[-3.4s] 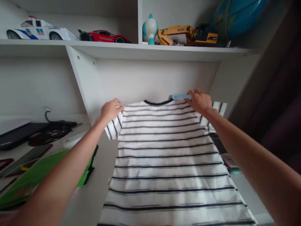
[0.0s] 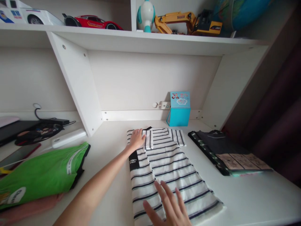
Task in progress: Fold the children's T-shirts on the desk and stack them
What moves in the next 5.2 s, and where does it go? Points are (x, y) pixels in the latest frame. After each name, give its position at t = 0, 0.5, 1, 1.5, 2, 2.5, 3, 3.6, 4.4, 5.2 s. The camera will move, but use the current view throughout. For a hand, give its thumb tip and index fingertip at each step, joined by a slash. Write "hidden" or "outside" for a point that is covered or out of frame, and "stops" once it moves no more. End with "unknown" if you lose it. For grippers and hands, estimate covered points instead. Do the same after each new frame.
white T-shirt with black stripes: (162, 169) (158, 170) (157, 171) (157, 170) (146, 173) (147, 176) (144, 173) (145, 164) (145, 168) (145, 175)
left hand: (146, 135)/(143, 130) (143, 145)/(142, 137) (143, 147)/(143, 139) (144, 146)/(146, 140) (136, 134)/(137, 130) (140, 137)/(142, 136) (140, 140)/(140, 136) (139, 140)/(140, 134) stops
right hand: (146, 210)/(142, 200) (117, 219)/(113, 209) (182, 141)/(188, 143) (176, 134)/(178, 134) (141, 135)/(141, 132) (179, 193)/(178, 183) (158, 200)/(153, 203) (154, 128)/(154, 127) (159, 161)/(161, 164) (189, 219)/(178, 211)

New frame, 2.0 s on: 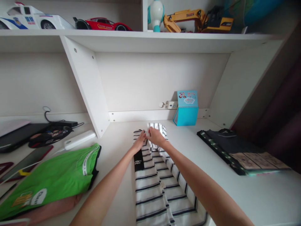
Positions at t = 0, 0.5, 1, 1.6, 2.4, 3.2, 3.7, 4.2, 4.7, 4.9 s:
white T-shirt with black stripes: (159, 173) (161, 176) (159, 174) (156, 164) (157, 168) (159, 175) (160, 176) (160, 175) stops
left hand: (146, 134)/(146, 130) (150, 137)/(152, 136) (150, 140)/(149, 136) (148, 140)/(149, 134) (148, 142)/(147, 134) (149, 141)/(147, 134) (148, 141)/(147, 135) stops
right hand: (152, 135)/(151, 132) (198, 193)/(195, 183) (181, 200)/(175, 204) (162, 127)/(162, 127) (174, 161)/(176, 164) (212, 220)/(199, 211) outside/(200, 217) (173, 210)/(164, 199) (175, 203)/(173, 178) (183, 209)/(176, 188)

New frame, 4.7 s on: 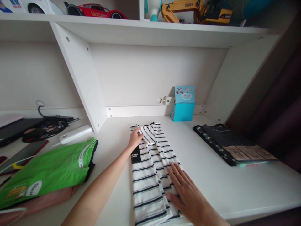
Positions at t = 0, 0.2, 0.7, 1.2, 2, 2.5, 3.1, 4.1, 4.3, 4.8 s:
white T-shirt with black stripes: (154, 166) (153, 166) (154, 164) (153, 163) (156, 165) (159, 168) (153, 153) (160, 146) (161, 153) (159, 149)
left hand: (141, 135)/(142, 128) (142, 134)/(143, 128) (159, 140)/(161, 134) (164, 134)/(160, 126) outside/(159, 184) (135, 191)/(147, 179) (137, 135)/(135, 136) (133, 141)/(140, 140) (147, 152)/(152, 148) (159, 165)/(157, 160)
right hand: (169, 191)/(168, 168) (175, 195)/(170, 177) (182, 203)/(173, 190) (174, 190)/(167, 168) (194, 224)/(182, 186) unknown

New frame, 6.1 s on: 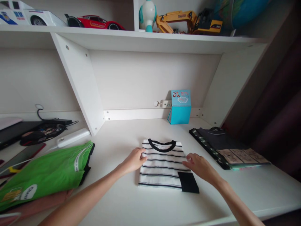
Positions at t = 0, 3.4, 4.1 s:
white T-shirt with black stripes: (165, 164) (225, 145) (225, 145)
green T-shirt with beer mug print: (48, 173) (50, 172) (146, 181)
left hand: (148, 158)/(148, 152) (89, 136)/(89, 139) (125, 153)/(129, 146)
right hand: (185, 160)/(187, 159) (200, 147)/(197, 142) (179, 162)/(177, 155)

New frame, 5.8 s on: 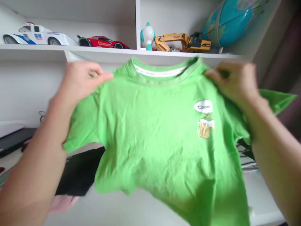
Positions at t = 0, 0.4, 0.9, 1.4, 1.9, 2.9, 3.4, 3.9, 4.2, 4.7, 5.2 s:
green T-shirt with beer mug print: (169, 132) (154, 174) (155, 174) (156, 175) (155, 176) (161, 159) (172, 103) (159, 143) (163, 111) (159, 171) (156, 171)
left hand: (110, 80)/(103, 83) (137, 136)/(137, 129) (145, 156)/(141, 144) (152, 173)/(149, 155) (162, 192)/(164, 171) (173, 109)/(171, 111) (118, 45)/(115, 49) (121, 89)/(114, 96) (109, 107)/(109, 109) (137, 170)/(142, 166) (124, 140)/(119, 139)

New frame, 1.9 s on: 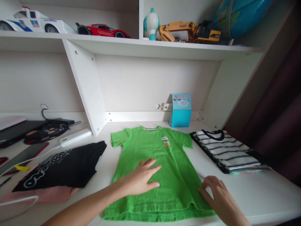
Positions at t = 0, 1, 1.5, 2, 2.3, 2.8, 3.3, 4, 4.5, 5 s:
green T-shirt with beer mug print: (154, 171) (161, 155) (175, 96) (159, 138) (164, 104) (158, 166) (155, 166) (157, 166) (165, 165) (166, 166)
left hand: (161, 186)/(163, 166) (176, 103)/(173, 105) (116, 25)/(113, 31) (121, 81)/(113, 88) (107, 99)/(107, 101) (136, 165)/(142, 161) (124, 135)/(119, 133) (114, 131)/(113, 130) (150, 119)/(149, 121) (135, 127)/(135, 125)
right hand: (199, 186)/(202, 186) (165, 176)/(168, 160) unknown

